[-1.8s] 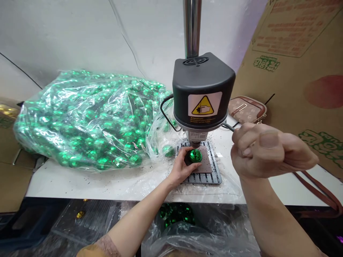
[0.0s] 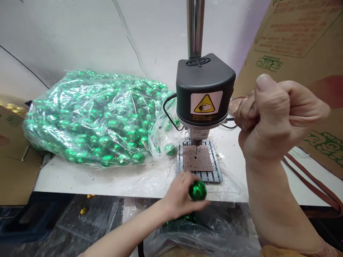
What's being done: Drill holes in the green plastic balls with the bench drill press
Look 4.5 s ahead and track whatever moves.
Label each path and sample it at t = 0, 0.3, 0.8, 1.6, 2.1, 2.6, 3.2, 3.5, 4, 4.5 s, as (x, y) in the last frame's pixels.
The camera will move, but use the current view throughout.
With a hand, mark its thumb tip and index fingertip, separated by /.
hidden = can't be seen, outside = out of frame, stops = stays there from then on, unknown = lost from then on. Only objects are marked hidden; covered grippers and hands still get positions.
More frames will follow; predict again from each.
shiny green faceted ball: (197, 191) (191, 216) hidden hidden hidden hidden hidden hidden hidden hidden
shiny green faceted ball: (170, 150) (170, 150) (167, 145) (168, 143) (187, 151) (194, 152) (198, 154) stops
drill press metal feed lever: (230, 119) (231, 120) (230, 119) (231, 119) (232, 119) (233, 119) (233, 119) (232, 120) (229, 125) (229, 127)
left hand: (209, 202)/(198, 182) (193, 197)/(193, 182) (164, 152)/(170, 151) (171, 141)/(168, 137) (191, 154)/(185, 144) (196, 160)/(190, 145) (202, 158)/(194, 148) stops
right hand: (254, 77)/(250, 120) (256, 78)/(250, 120) (260, 79)/(249, 122) (261, 84)/(249, 124) (262, 85)/(247, 125) (261, 86)/(251, 129) (261, 88)/(251, 130) (261, 93)/(254, 133) (253, 124)/(252, 148) (245, 134)/(256, 156)

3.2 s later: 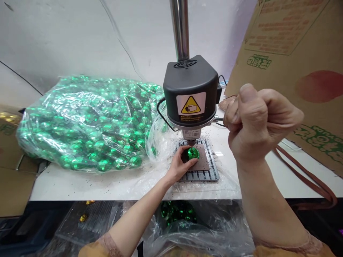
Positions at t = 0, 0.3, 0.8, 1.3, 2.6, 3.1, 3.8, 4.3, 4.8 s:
shiny green faceted ball: (192, 154) (192, 155) (191, 155) (191, 155) (188, 209) hidden hidden hidden hidden
drill press metal feed lever: (219, 119) (219, 120) (218, 125) (218, 126) (217, 120) stops
left hand: (198, 158)/(190, 148) (198, 159)/(190, 149) (198, 159)/(190, 149) (198, 159)/(191, 149) (208, 225)/(199, 198) (154, 148)/(160, 145) (154, 142)/(158, 142) (155, 141)/(158, 136) (161, 136)/(165, 133)
right hand: (240, 88)/(238, 129) (241, 93)/(241, 131) (238, 122)/(241, 146) (232, 133)/(245, 154) (243, 83)/(239, 124) (249, 85)/(235, 123) (247, 91)/(232, 128) (245, 92)/(236, 130) (248, 92)/(237, 129)

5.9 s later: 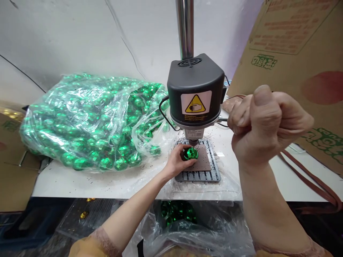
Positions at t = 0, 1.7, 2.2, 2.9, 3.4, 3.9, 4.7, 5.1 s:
shiny green faceted ball: (155, 150) (155, 150) (155, 150) (155, 150) (155, 150) (156, 147) (157, 144) (165, 147)
drill press metal feed lever: (223, 120) hidden (222, 128) (222, 121) stops
left hand: (197, 160)/(191, 148) (201, 161)/(193, 149) (201, 161)/(193, 150) (200, 163)/(188, 153) (181, 181)/(184, 173) (161, 148)/(158, 154) (160, 148)/(158, 141) (165, 145)/(164, 137)

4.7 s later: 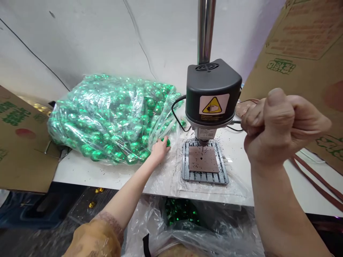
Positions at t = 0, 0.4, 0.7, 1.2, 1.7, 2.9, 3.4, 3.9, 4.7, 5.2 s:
shiny green faceted ball: (166, 143) (175, 145) (185, 149) (197, 151) (201, 153) (203, 155) (202, 155) (202, 155) (198, 214) hidden
drill press metal feed lever: (237, 122) (237, 122) (236, 122) (238, 121) (237, 121) (235, 125) (235, 127) (235, 129) (236, 122) (236, 123)
left hand: (167, 147)/(166, 140) (174, 143)/(173, 136) (188, 148)/(180, 143) (201, 155)/(194, 146) (208, 160)/(199, 149) (210, 163)/(200, 150) (209, 164)/(200, 150) (209, 163)/(200, 150) (206, 236)/(201, 209) (167, 139)/(173, 137)
right hand: (266, 92)/(255, 129) (266, 92)/(256, 130) (269, 92)/(254, 130) (271, 94)/(252, 130) (271, 95)/(252, 131) (262, 127)/(257, 150) (251, 138)/(258, 156) (248, 143)/(257, 163) (264, 92)/(254, 130) (261, 94)/(252, 129)

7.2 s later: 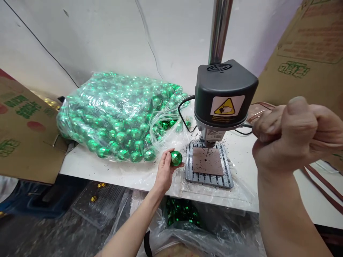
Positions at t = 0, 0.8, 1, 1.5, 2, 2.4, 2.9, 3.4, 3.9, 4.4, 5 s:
shiny green faceted ball: (176, 158) (194, 150) (197, 149) (202, 152) (206, 154) (207, 156) (207, 156) (207, 156) (207, 156) (207, 156) (202, 169)
drill press metal feed lever: (248, 126) (249, 125) (249, 125) (250, 125) (251, 125) (250, 125) (247, 127) (247, 129) (247, 131) (246, 132) (249, 122)
left hand: (171, 150)/(173, 150) (194, 147)/(190, 143) (198, 148)/(192, 144) (204, 151)/(197, 144) (209, 157)/(200, 146) (212, 161)/(200, 146) (212, 164)/(202, 151) (213, 164)/(205, 152) (212, 163)/(204, 151) (213, 163)/(205, 151) (209, 179)/(201, 165)
right hand: (291, 102)/(272, 139) (290, 102)/(266, 137) (291, 101)/(265, 136) (287, 101)/(262, 137) (289, 101)/(266, 137) (289, 103)/(268, 139) (286, 121)/(268, 149) (275, 130)/(271, 154) (267, 143)/(270, 163) (255, 147)/(264, 169) (277, 74)/(271, 113)

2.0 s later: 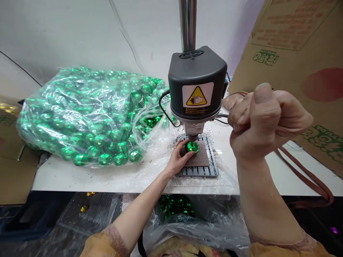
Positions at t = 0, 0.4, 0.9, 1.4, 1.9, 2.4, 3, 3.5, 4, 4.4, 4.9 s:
shiny green faceted ball: (192, 148) (193, 150) (193, 150) (193, 150) (194, 150) (193, 150) (189, 164) hidden hidden hidden hidden
shiny green faceted ball: hidden hidden hidden hidden hidden hidden hidden hidden hidden (158, 118) (167, 140)
drill press metal feed lever: (224, 116) (224, 116) (222, 118) (222, 120) (223, 122) (222, 123) (223, 113) stops
left hand: (195, 151)/(186, 141) (197, 154)/(186, 141) (198, 157)/(188, 145) (199, 156)/(191, 146) (198, 156)/(191, 145) (199, 156)/(191, 145) (196, 172)/(188, 160) (161, 145)/(166, 141) (159, 121)/(162, 119) (160, 122)/(161, 114) (167, 138)/(169, 131)
right hand: (255, 87)/(239, 126) (254, 89)/(241, 128) (254, 108)/(242, 138) (245, 118)/(245, 142) (241, 132)/(245, 151) (231, 137)/(241, 158) (243, 59)/(242, 102) (244, 65)/(239, 104) (240, 63)/(241, 109) (239, 65)/(240, 110) (243, 64)/(242, 107)

